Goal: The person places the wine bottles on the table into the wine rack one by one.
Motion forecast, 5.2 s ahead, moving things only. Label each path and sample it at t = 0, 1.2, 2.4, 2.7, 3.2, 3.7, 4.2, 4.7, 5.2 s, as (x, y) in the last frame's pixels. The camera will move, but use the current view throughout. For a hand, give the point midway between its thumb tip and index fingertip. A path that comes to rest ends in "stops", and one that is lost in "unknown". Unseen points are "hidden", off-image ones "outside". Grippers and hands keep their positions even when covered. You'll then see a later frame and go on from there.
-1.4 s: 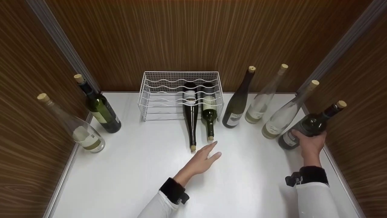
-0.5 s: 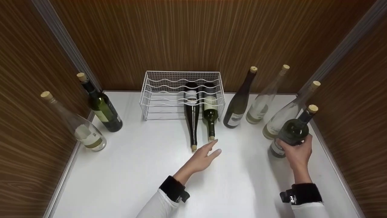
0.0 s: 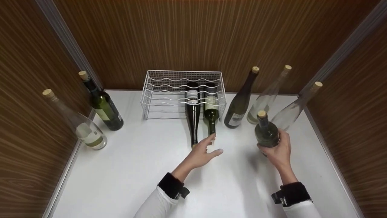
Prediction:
green wine bottle with cream and black label: (267, 134) (242, 147) (232, 149) (229, 149) (224, 147) (211, 141) (197, 134) (178, 133) (170, 132)
left hand: (222, 139) (222, 145) (216, 160) (215, 159) (210, 158) (200, 153) (184, 152) (170, 154) (165, 155)
right hand: (269, 136) (245, 146) (236, 147) (234, 146) (228, 145) (224, 142) (226, 141) (221, 141) (216, 138)

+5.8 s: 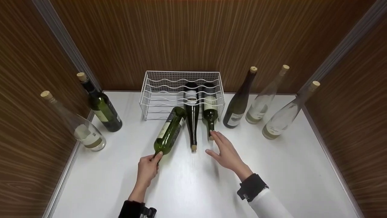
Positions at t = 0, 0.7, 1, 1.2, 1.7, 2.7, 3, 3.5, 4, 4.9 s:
green wine bottle with cream and black label: (168, 134) (168, 132) (169, 129) (170, 128) (172, 120) (173, 114) (173, 113) (173, 112) stops
left hand: (165, 156) (168, 153) (171, 150) (173, 148) (176, 139) (178, 129) (178, 127) (177, 126) (177, 124) (174, 122)
right hand: (212, 139) (206, 141) (203, 142) (201, 143) (199, 145) stops

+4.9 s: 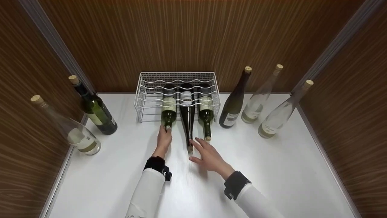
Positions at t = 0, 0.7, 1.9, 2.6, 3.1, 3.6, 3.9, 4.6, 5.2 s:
left hand: (170, 124) (171, 124) (185, 131) (197, 138) unknown
right hand: (193, 147) (197, 146) (223, 138) (237, 123) (239, 109) (239, 100) (239, 97) (237, 100) (235, 107)

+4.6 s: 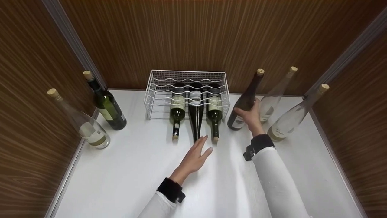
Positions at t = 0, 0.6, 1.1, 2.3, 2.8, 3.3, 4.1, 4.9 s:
tall tapered olive wine bottle with white label: (244, 104) (244, 110) (241, 116) (229, 135) (227, 141) (226, 143) (224, 145) (216, 142)
left hand: (212, 140) (209, 139) (206, 137) (198, 122) (206, 135) (208, 145) (211, 149) (202, 148)
right hand: (247, 102) (244, 108) (241, 115) (229, 134) (225, 141) (224, 142) (221, 145) (216, 142)

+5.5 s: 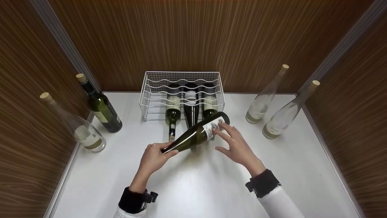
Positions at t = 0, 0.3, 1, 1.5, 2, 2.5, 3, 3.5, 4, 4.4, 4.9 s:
tall tapered olive wine bottle with white label: (194, 136) (182, 133) (159, 133) (152, 134) (148, 137) (150, 135) (150, 128) (152, 120) (154, 115) stops
left hand: (180, 145) (166, 144) (146, 149) (141, 153) (139, 158) (144, 156) (146, 148) (150, 138) (154, 130) (155, 127) (156, 127)
right hand: (218, 137) (219, 138) (215, 137) (198, 140) (197, 142) (197, 143) (196, 144) (196, 144) (194, 145) (190, 145) unknown

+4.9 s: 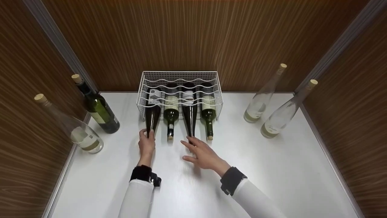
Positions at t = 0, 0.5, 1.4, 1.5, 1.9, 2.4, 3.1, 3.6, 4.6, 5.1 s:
left hand: (154, 128) (154, 126) (155, 128) (154, 127) (154, 126) (152, 124) (132, 130) (96, 138) (80, 126) (80, 124)

